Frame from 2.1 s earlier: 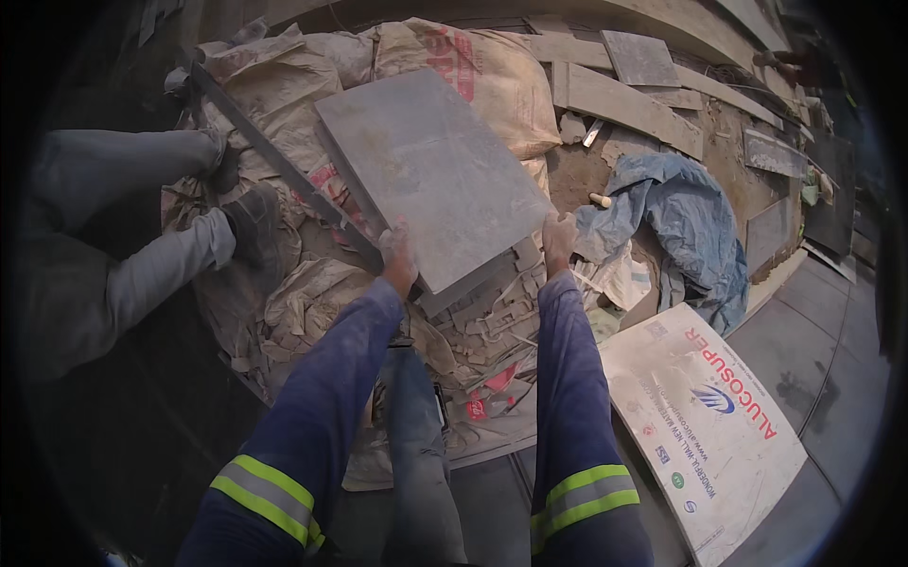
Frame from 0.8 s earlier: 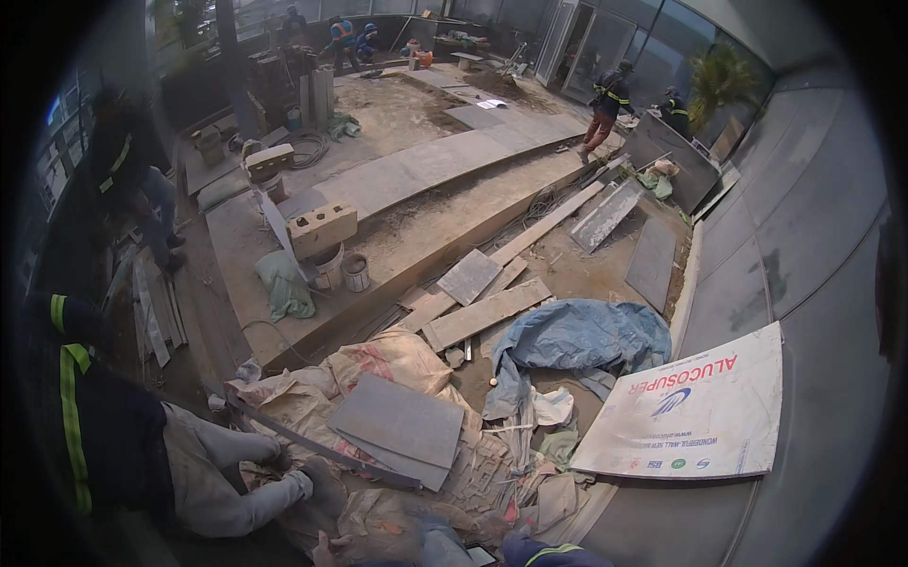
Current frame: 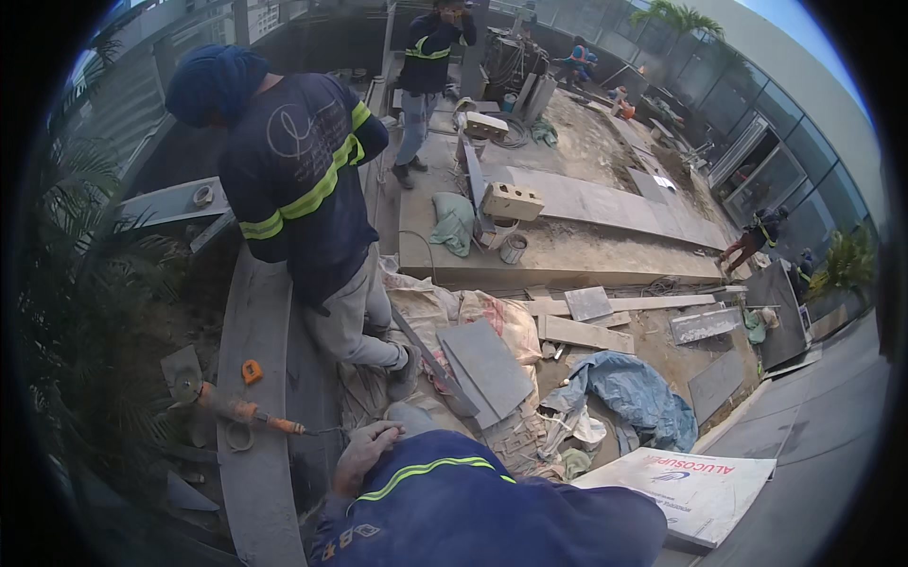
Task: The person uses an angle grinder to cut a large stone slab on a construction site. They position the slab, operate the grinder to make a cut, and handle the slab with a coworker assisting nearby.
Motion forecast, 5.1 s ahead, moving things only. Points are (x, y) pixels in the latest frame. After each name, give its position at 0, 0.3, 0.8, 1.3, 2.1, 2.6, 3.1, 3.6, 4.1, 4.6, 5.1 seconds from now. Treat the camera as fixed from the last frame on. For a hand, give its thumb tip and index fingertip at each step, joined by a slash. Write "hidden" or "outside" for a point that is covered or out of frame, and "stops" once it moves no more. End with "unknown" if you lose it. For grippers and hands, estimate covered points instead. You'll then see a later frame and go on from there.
left hand: (392, 430)/(400, 427) (363, 444)/(366, 431) (314, 490)/(318, 476) (316, 490)/(322, 481) (264, 505)/(269, 502) (243, 491)/(242, 493) (270, 465)/(252, 460) (270, 469)/(255, 465) (275, 480)/(255, 474) stops
right hand: (492, 469)/(495, 469) (475, 402)/(476, 399) (447, 379)/(446, 377) (477, 376)/(477, 370) (454, 389)/(455, 388) (395, 374)/(400, 373) (284, 340)/(284, 334) (279, 339)/(275, 324) (266, 319)/(271, 305) stops

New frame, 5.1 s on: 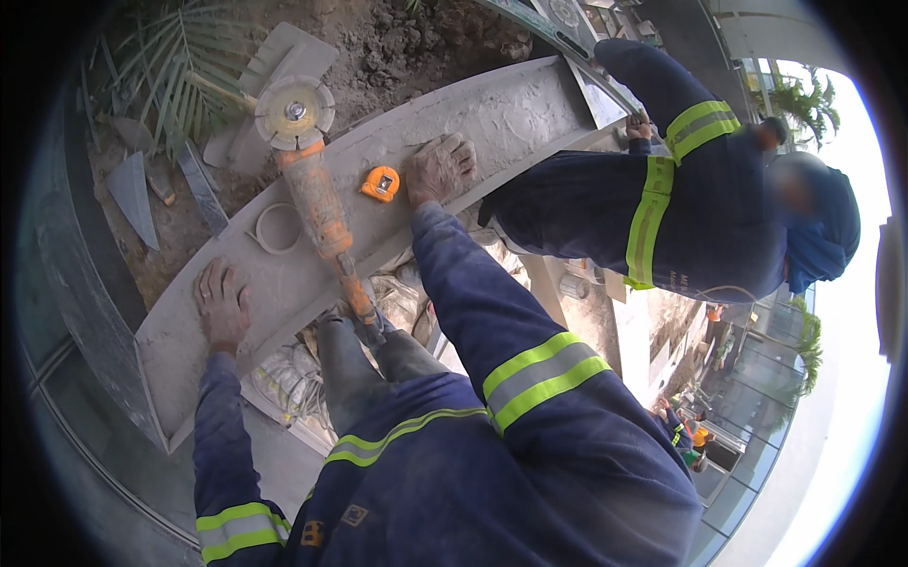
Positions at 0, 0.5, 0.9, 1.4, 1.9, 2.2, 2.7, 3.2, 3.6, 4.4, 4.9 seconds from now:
right hand: (437, 139)/(456, 137) (437, 140)/(454, 139) (436, 141)/(456, 138) (437, 146)/(460, 139) (441, 152)/(464, 144) (438, 151)/(462, 141) (432, 146)/(458, 138) (430, 144)/(455, 136) (427, 147)/(454, 135) (432, 142)/(458, 136) (412, 156)/(433, 146)

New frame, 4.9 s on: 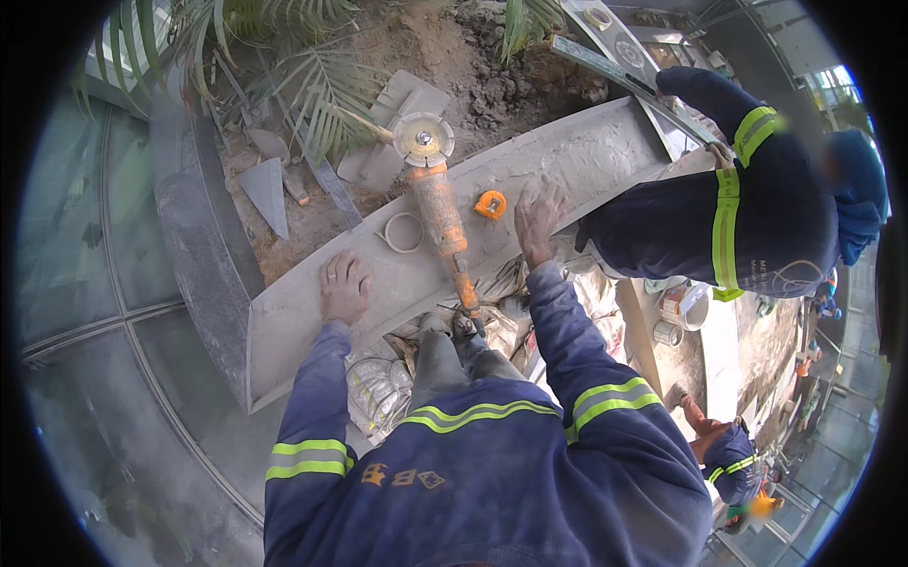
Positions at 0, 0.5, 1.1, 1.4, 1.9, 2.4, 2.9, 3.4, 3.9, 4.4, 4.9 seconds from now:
orange angle grinder: (438, 207) (435, 196) (354, 300) (326, 366) (327, 435) (323, 433) (327, 409) (342, 410) (355, 400) (366, 415) (370, 427)
triangular gray stone piece: (265, 191) (265, 191) (265, 191) (265, 191) (265, 193) (302, 183) (544, 157) (600, 141) (629, 124) stops
left hand: (368, 280)/(358, 260) (369, 274)/(359, 254) (349, 304)/(360, 287) (325, 352)/(335, 329) (320, 443)/(318, 414) (305, 437)/(309, 406) (307, 411)/(317, 381) (315, 407)/(323, 378) (336, 394)/(345, 366) (346, 426)/(352, 397) (357, 440)/(358, 408)
right hand: (517, 185)/(534, 178) (423, 216)/(450, 201) (361, 326)/(387, 292) (344, 316)/(348, 301) (277, 205)/(288, 203) (323, 189)/(317, 184) (536, 176)/(537, 171) (585, 139)/(586, 138) (406, 105)/(401, 85) (399, 104)/(388, 109) (472, 108)/(463, 99)

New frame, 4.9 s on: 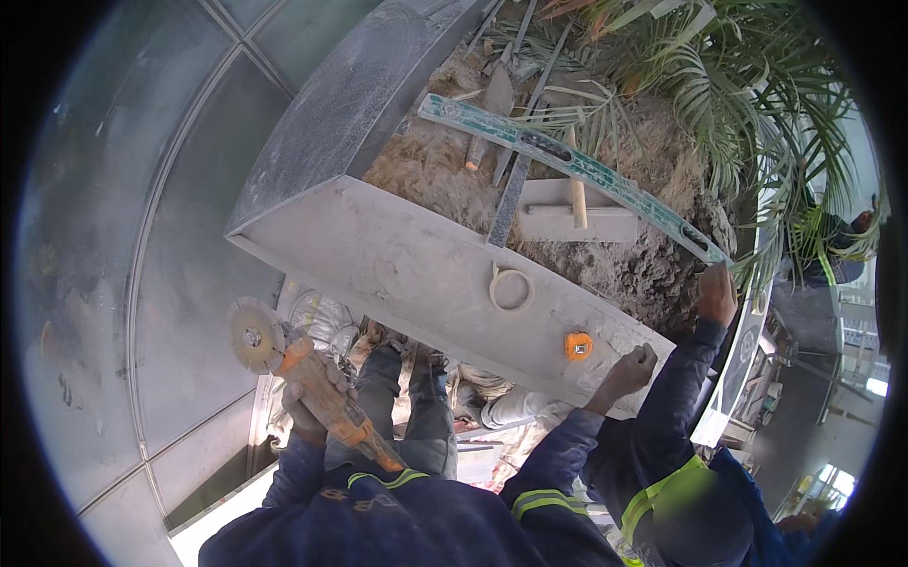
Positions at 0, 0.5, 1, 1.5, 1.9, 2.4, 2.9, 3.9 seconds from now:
orange angle grinder: (322, 393) (298, 385) (280, 358) (285, 349) (290, 358) (307, 364) (307, 366) (303, 374)
small thin stone strip: hidden (522, 206) (563, 243) (681, 400) (692, 411) (695, 403) hidden hidden
left hand: (295, 381)/(322, 355) (273, 382)/(302, 357) (253, 352)/(281, 329) (262, 333)/(290, 309) (270, 343)/(298, 321) (285, 351)/(311, 329) (289, 349)/(315, 328) (284, 360)/(308, 333)
right hand: (656, 286)/(659, 274) (519, 200)/(522, 207) (568, 265)/(572, 279) (677, 401)/(674, 397) (693, 407)/(690, 402) (692, 400)/(691, 396) (696, 392)/(689, 398) (694, 386)/(694, 387)

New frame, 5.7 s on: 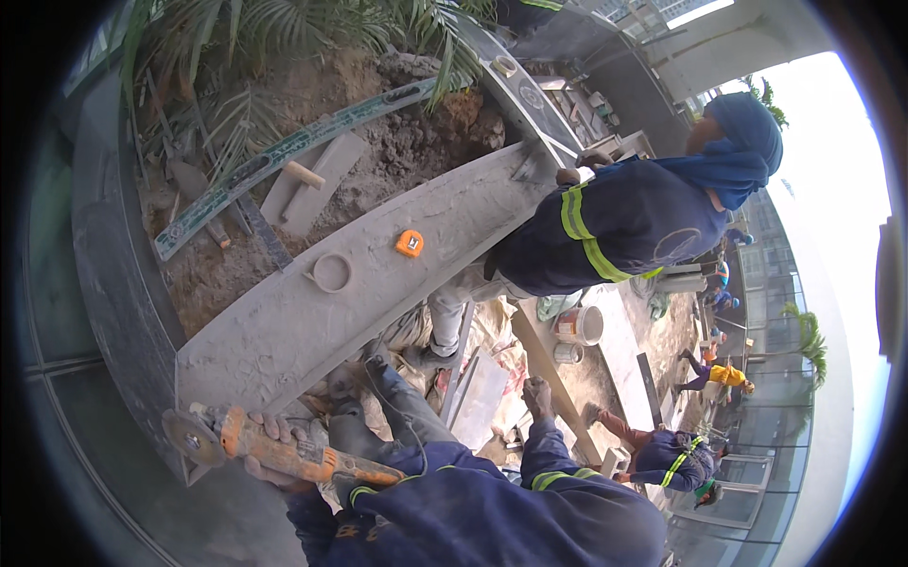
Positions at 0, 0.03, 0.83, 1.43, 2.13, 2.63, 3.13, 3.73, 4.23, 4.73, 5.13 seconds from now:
orange angle grinder: (277, 447) (279, 443) (283, 441) (284, 440) (282, 439) (280, 440) (279, 443) (280, 444) (278, 441) (280, 431) (293, 413)
left hand: (251, 457)/(258, 415) (252, 456)/(260, 414) (255, 452)/(263, 412) (255, 452)/(262, 411) (255, 450)/(261, 411) (251, 453)/(258, 410) (252, 455)/(259, 414) (253, 456)/(258, 416) (250, 453)/(258, 413) (247, 440)/(259, 398) (257, 419)/(279, 374)
right hand: (531, 375)/(529, 380) (533, 375)/(532, 380) (517, 394)/(516, 396) (509, 392)/(510, 396) (507, 386)/(507, 392) (505, 380)/(506, 388) (508, 377)/(509, 382) (507, 379)/(510, 385) (505, 380)/(505, 387) (504, 406)/(502, 411) (502, 419)/(497, 424)

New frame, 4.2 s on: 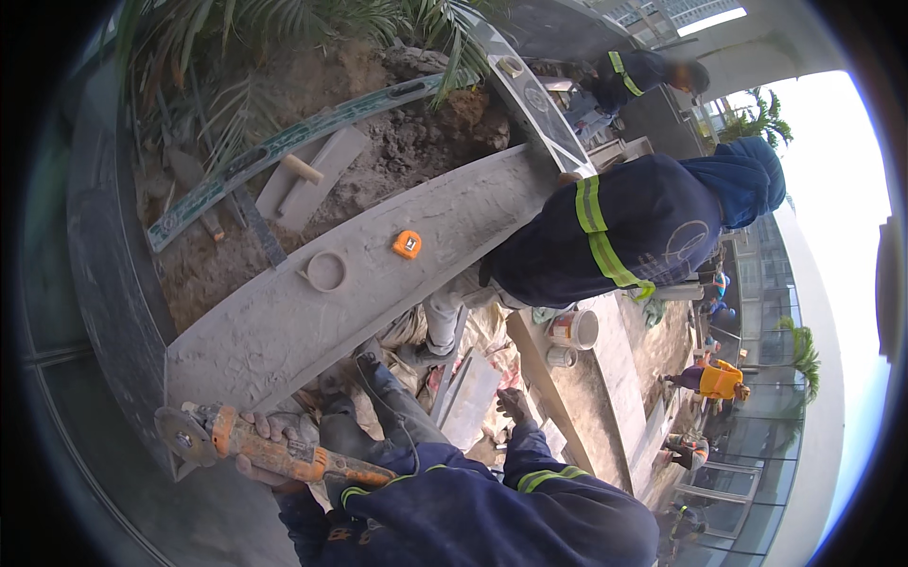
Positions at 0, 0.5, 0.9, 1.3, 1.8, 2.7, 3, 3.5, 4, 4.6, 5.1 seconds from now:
orange angle grinder: (268, 447) (270, 437) (284, 420) (378, 406) (539, 427) (465, 420) (428, 413) (400, 402) (418, 392) (415, 383) (450, 409)
left hand: (240, 458)/(248, 417) (237, 445)/(250, 403) (247, 426)/(271, 380) (355, 407)/(379, 357) (538, 430)/(547, 392) (458, 429)/(468, 385) (420, 421)/(432, 377) (384, 406)/(397, 361) (393, 394)/(409, 345) (393, 380)/(420, 336) (432, 415)/(447, 368)
right hand: (497, 389)/(497, 395) (495, 414)/(493, 419) (493, 428)/(487, 432) (467, 464)/(460, 467) (460, 480)/(454, 480) (504, 459)/(499, 461) (506, 457)/(502, 459) (508, 455)/(504, 457) (481, 454)/(484, 450) (459, 454)/(467, 446) (481, 464)/(476, 462)

